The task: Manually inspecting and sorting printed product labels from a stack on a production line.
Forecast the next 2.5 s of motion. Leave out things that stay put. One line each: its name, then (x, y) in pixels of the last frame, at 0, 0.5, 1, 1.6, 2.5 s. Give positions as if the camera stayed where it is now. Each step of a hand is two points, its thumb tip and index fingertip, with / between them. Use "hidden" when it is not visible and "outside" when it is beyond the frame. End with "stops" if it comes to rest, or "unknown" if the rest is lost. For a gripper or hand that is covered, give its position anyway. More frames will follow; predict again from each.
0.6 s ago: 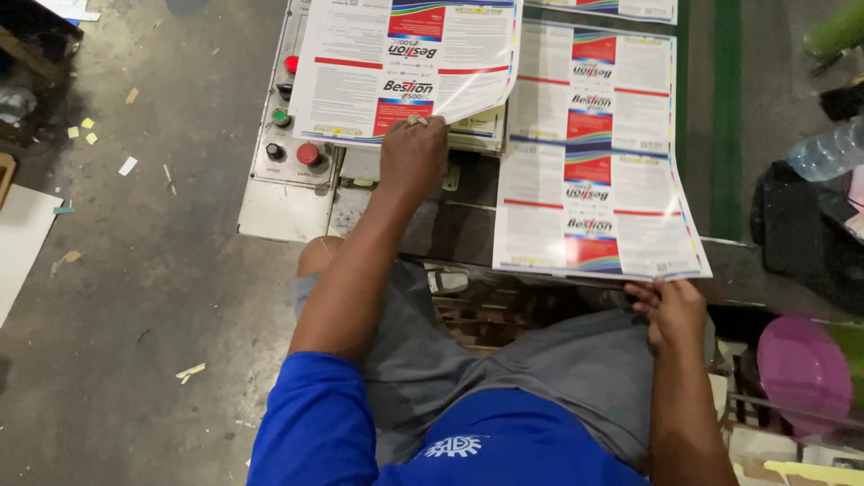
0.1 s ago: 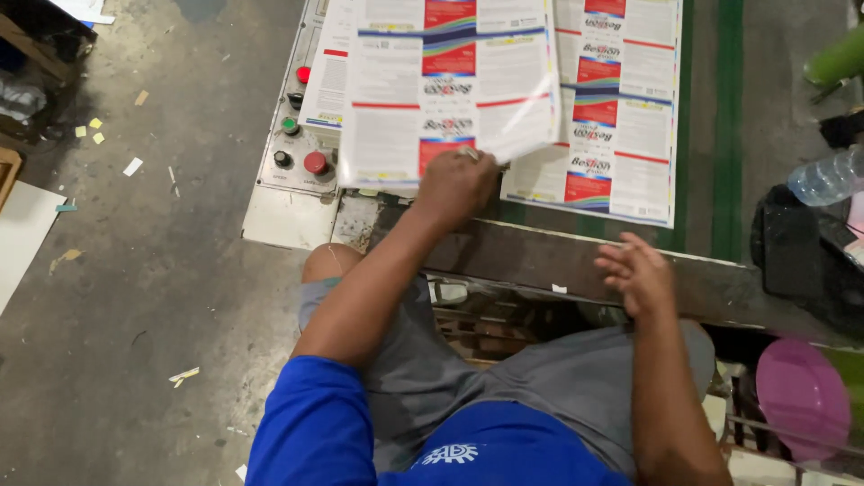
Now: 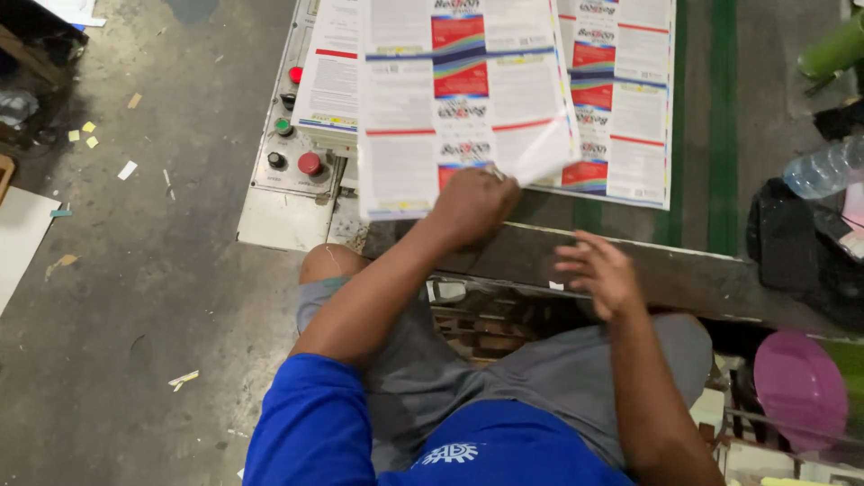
printed Bestion label sheet: (459, 58) (537, 120) (599, 187) (592, 115) (645, 42)
printed Bestion label sheet: (335, 57) (335, 57) (411, 33) (418, 28) (549, 131)
left hand: (511, 198)/(501, 197) (487, 155)/(479, 130) (437, 151)/(440, 140) (453, 144)/(449, 150) (479, 150)/(466, 115)
right hand: (584, 247)/(577, 234) (630, 266)/(627, 258) (673, 316)/(666, 311) (645, 236)/(636, 235) (651, 268)/(655, 254)

